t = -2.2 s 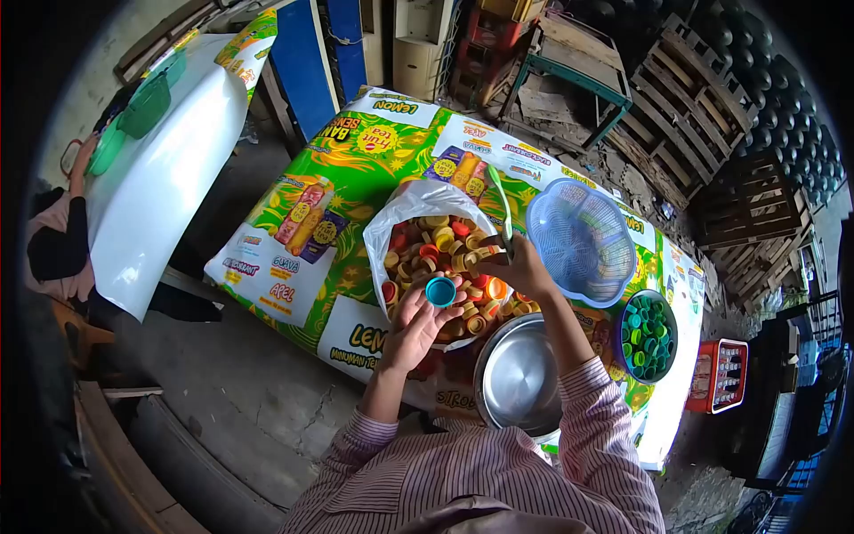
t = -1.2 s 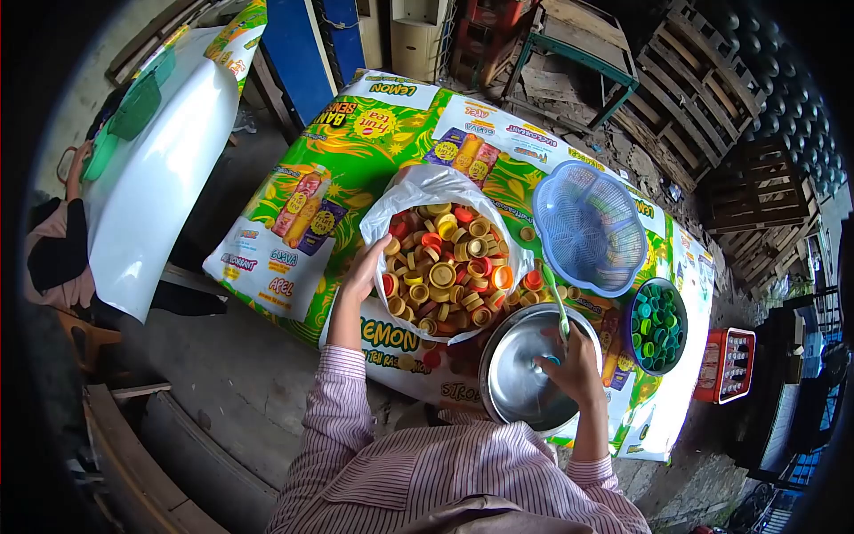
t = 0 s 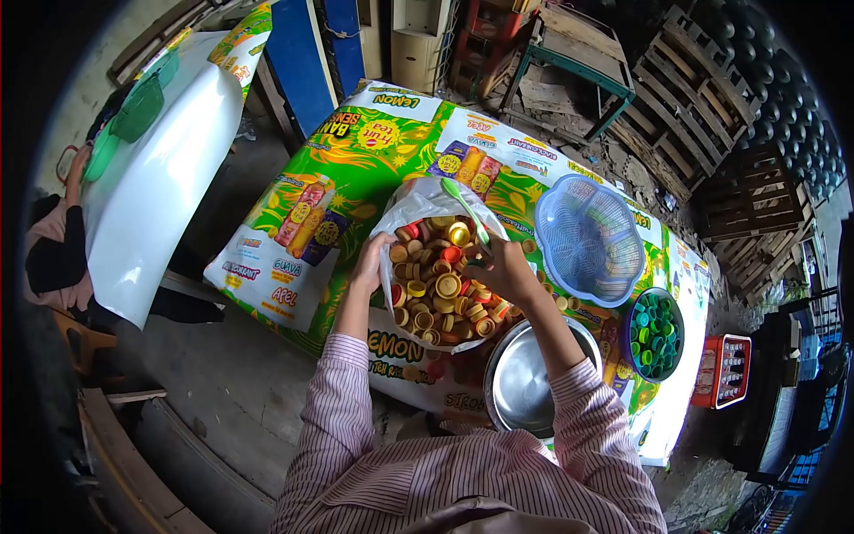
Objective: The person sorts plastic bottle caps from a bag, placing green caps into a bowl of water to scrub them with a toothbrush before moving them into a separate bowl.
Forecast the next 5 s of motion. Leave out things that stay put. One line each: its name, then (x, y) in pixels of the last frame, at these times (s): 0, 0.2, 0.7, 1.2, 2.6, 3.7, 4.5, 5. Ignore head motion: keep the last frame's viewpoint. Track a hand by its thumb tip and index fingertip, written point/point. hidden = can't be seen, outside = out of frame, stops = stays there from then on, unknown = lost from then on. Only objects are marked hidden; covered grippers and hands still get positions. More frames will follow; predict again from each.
green and white toothbrush: (471, 215) (520, 287) (531, 286) (421, 199) (553, 340) (420, 193) (539, 258) (552, 283)
dark green bottle cap: hidden hidden hidden hidden hidden hidden (527, 309) (560, 395)
left hand: (388, 235)/(400, 233) (393, 223)/(401, 224) (393, 197)/(406, 201) (395, 200)/(415, 206) (405, 201)/(422, 207) (404, 203)/(419, 208) (426, 206)/(424, 192) (417, 183)/(415, 182)
right hand: (465, 269)/(479, 247) (518, 343)/(528, 327) (522, 341)/(528, 321) (443, 229)/(444, 209) (552, 384)/(553, 365) (451, 228)/(449, 200) (527, 314)/(535, 296) (540, 331)/(545, 311)

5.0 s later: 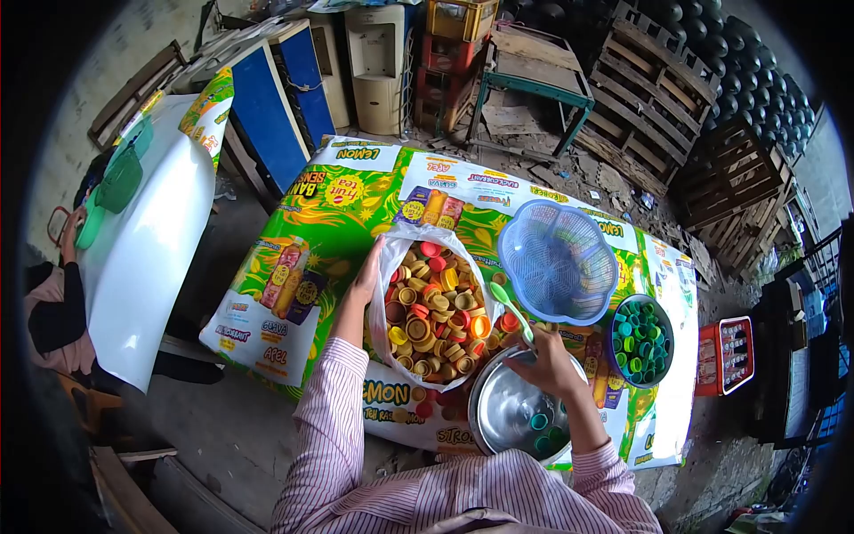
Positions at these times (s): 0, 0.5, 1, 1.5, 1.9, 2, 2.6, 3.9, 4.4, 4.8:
green and white toothbrush: (516, 315) (401, 232) (445, 199) (449, 221) (457, 227) (463, 226) (519, 326) (505, 315) (385, 253) (390, 265)
green bottle cap: hidden hidden hidden hidden (430, 276) (432, 275) (534, 409) hidden hidden hidden
left hand: (380, 237)/(381, 235) (380, 240)/(389, 237) (374, 241)/(386, 240) (388, 243)/(378, 240) (390, 276)/(392, 280) (389, 276)/(393, 280) (386, 269)/(395, 270) (396, 289)/(393, 268) (381, 273)/(391, 282) (390, 275)/(394, 282)
right hand: (511, 363)/(514, 343) (417, 261)/(428, 239) (435, 241)/(446, 236) (440, 263)/(450, 260) (431, 278)/(448, 263) (435, 276)/(450, 265) (519, 379)/(522, 360) (497, 368)/(498, 346) (403, 295)/(413, 267) (427, 302)/(421, 277)

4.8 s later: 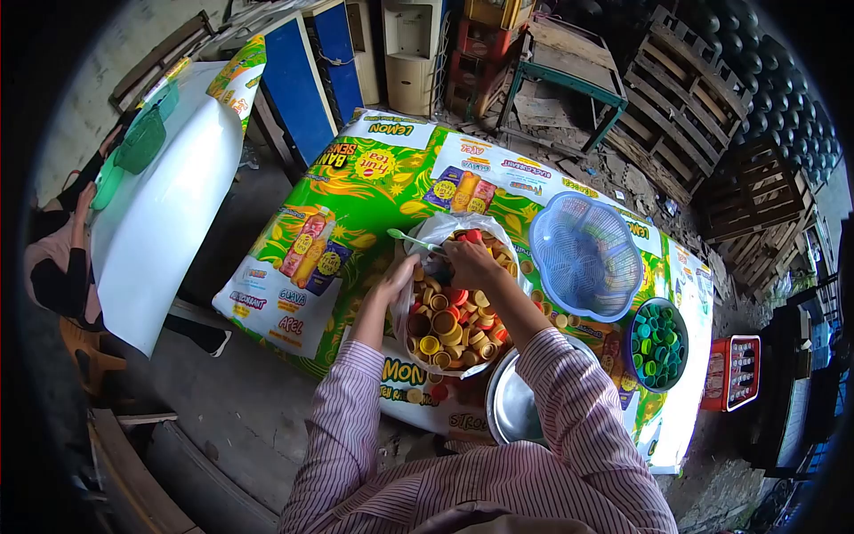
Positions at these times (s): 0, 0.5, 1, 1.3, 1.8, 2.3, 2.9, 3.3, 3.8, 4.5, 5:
green and white toothbrush: (419, 242) (418, 244) (449, 213) (524, 214) (524, 275) (428, 236) (446, 211) (504, 200) (531, 210) (537, 229) (537, 229)
teal bottle cap: hidden hidden (461, 254) (491, 268) (531, 408) stops
teal bottle cap: hidden hidden hidden (445, 282) (445, 282) hidden hidden hidden hidden (454, 257) (450, 274)
green bottle cap: hidden hidden hidden hidden hidden hidden hidden hidden (479, 240) (478, 248) (471, 255)
left hand: (418, 252)/(422, 260) (418, 261)/(419, 261) (433, 277)/(408, 232) (436, 278)/(411, 234) (428, 280)/(409, 236) (431, 279)/(408, 236) (421, 268)/(395, 237) (436, 286)/(442, 253) (433, 295)/(432, 270) (474, 263)/(464, 245) (473, 276)/(464, 250)
right hand: (453, 283)/(449, 256) (445, 286)/(445, 255) (454, 267)/(463, 249) (491, 273)/(501, 260) (521, 328)/(524, 306) (445, 277)/(451, 253) (444, 264)/(456, 248) (471, 253)/(480, 238) (486, 242)/(507, 243) (486, 257)/(505, 256) (477, 268)/(506, 262)

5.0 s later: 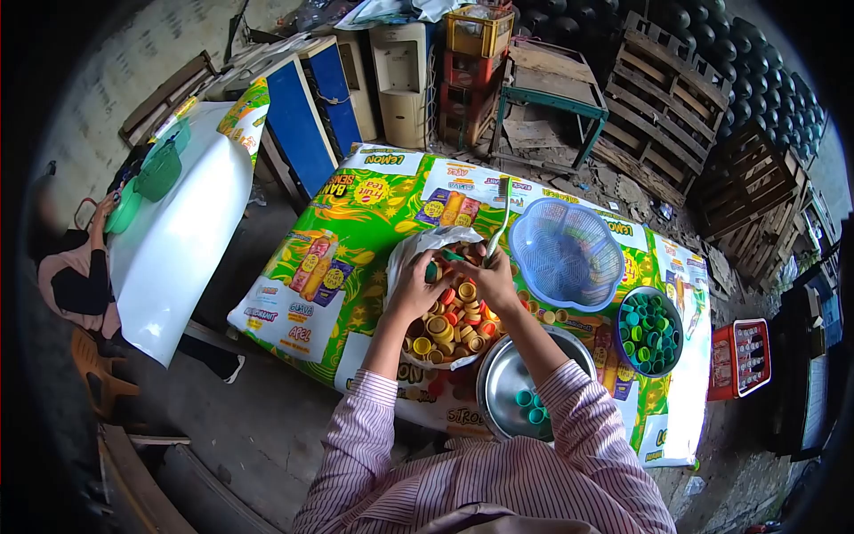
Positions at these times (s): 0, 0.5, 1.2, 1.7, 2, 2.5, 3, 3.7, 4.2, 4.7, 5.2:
green and white toothbrush: (503, 224) (507, 231) (546, 317) (622, 357) (652, 389) (663, 401) (665, 402) (658, 410) (657, 408) (640, 403) (639, 402)
teal bottle cap: (432, 271) (432, 275) (443, 325) (528, 373) hidden hidden hidden hidden hidden hidden hidden
green bottle cap: (452, 256) (454, 258) (519, 362) (539, 363) (539, 363) hidden hidden hidden hidden hidden hidden
left hand: (452, 271)/(444, 251) (449, 271)/(441, 253) (450, 331)/(445, 316) (522, 369)/(531, 348) (558, 400)/(548, 362) unknown
right hand: (454, 263)/(479, 256) (453, 268)/(480, 258) (524, 364)/(535, 358) (593, 394)/(598, 384) (622, 414)/(627, 406) (634, 428)/(640, 419) (635, 430)/(641, 420) (630, 436)/(636, 427) (630, 437)/(636, 427) (615, 436)/(621, 426) (613, 435)/(618, 425)

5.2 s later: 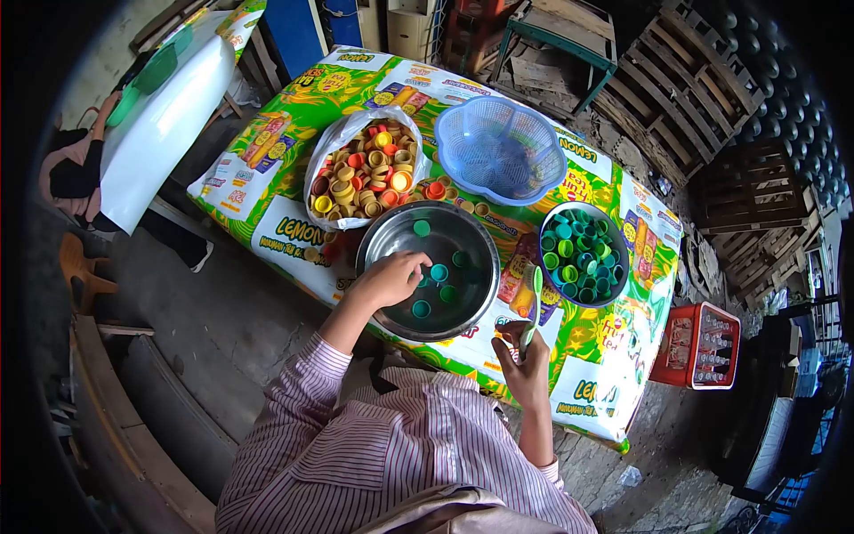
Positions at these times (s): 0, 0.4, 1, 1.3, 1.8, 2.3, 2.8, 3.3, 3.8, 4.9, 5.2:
green and white toothbrush: (535, 311) (536, 313) (519, 306) (512, 302) (488, 297) (488, 292) (465, 287) (442, 289) (441, 294) (453, 283) (457, 280)
teal bottle cap: (420, 308) (425, 308) (429, 253) (437, 245) (431, 264) (427, 263) (424, 260) (417, 268) (413, 273) (430, 279) (433, 279)
left hand: (419, 277)/(426, 265) (422, 315)/(431, 298) (428, 271)/(433, 243) (433, 261)/(436, 238) (430, 272)/(432, 256) (433, 271)/(436, 256) (413, 269)/(427, 243) (404, 266)/(413, 266) (399, 258)/(416, 277) (427, 287)/(427, 272) (431, 291)/(419, 242)
right hand: (494, 342)/(503, 332) (495, 344)/(505, 333) (487, 337)/(501, 349) (493, 331)/(493, 341) (485, 332)/(491, 332) (487, 330)/(492, 326) (481, 336)/(481, 295) (458, 329)/(451, 296) (463, 333)/(453, 300) (476, 322)/(469, 288) (479, 319)/(470, 286)

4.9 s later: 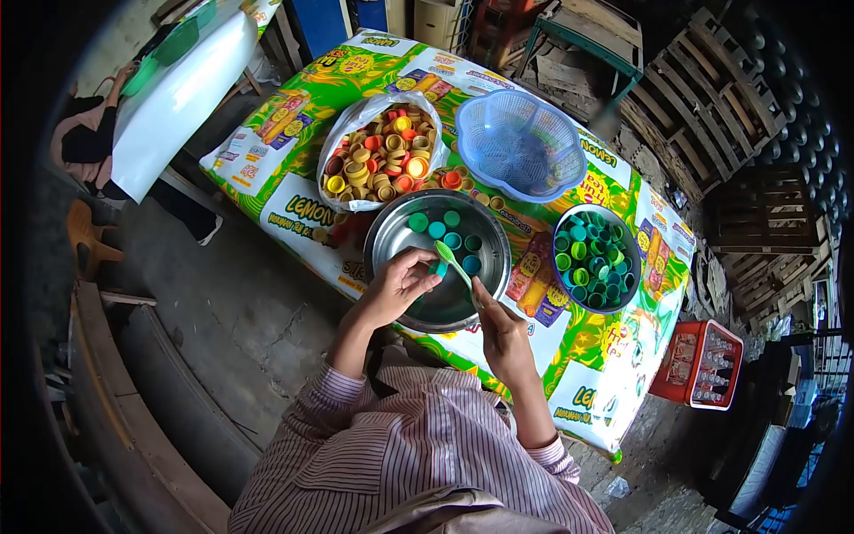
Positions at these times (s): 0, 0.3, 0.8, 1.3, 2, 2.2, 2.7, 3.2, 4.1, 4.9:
green and white toothbrush: (463, 275) (466, 272) (476, 276) (467, 281) (456, 295) (460, 294) (465, 291) (458, 305) (512, 284) (629, 274)
teal bottle cap: (439, 268) (443, 270) (444, 264) (432, 268) (430, 265) (435, 269) (432, 270) (435, 277) (493, 314) (601, 303)
left hand: (435, 276)/(437, 261) (439, 281)/(431, 230) (436, 272)/(439, 237) (428, 268)/(432, 256) (425, 276)/(430, 253) (428, 278)/(432, 255) (428, 273)/(431, 253) (429, 281)/(427, 277) (477, 308)/(494, 303) (434, 304)/(436, 291)
right hand: (483, 318)/(478, 282) (486, 314)/(480, 280) (491, 318)/(490, 282) (480, 326)/(481, 288) (470, 336)/(473, 299) (472, 336)/(474, 302) (474, 339)/(476, 303) (476, 345)/(480, 310) (492, 331)/(505, 311) (589, 300)/(615, 278)

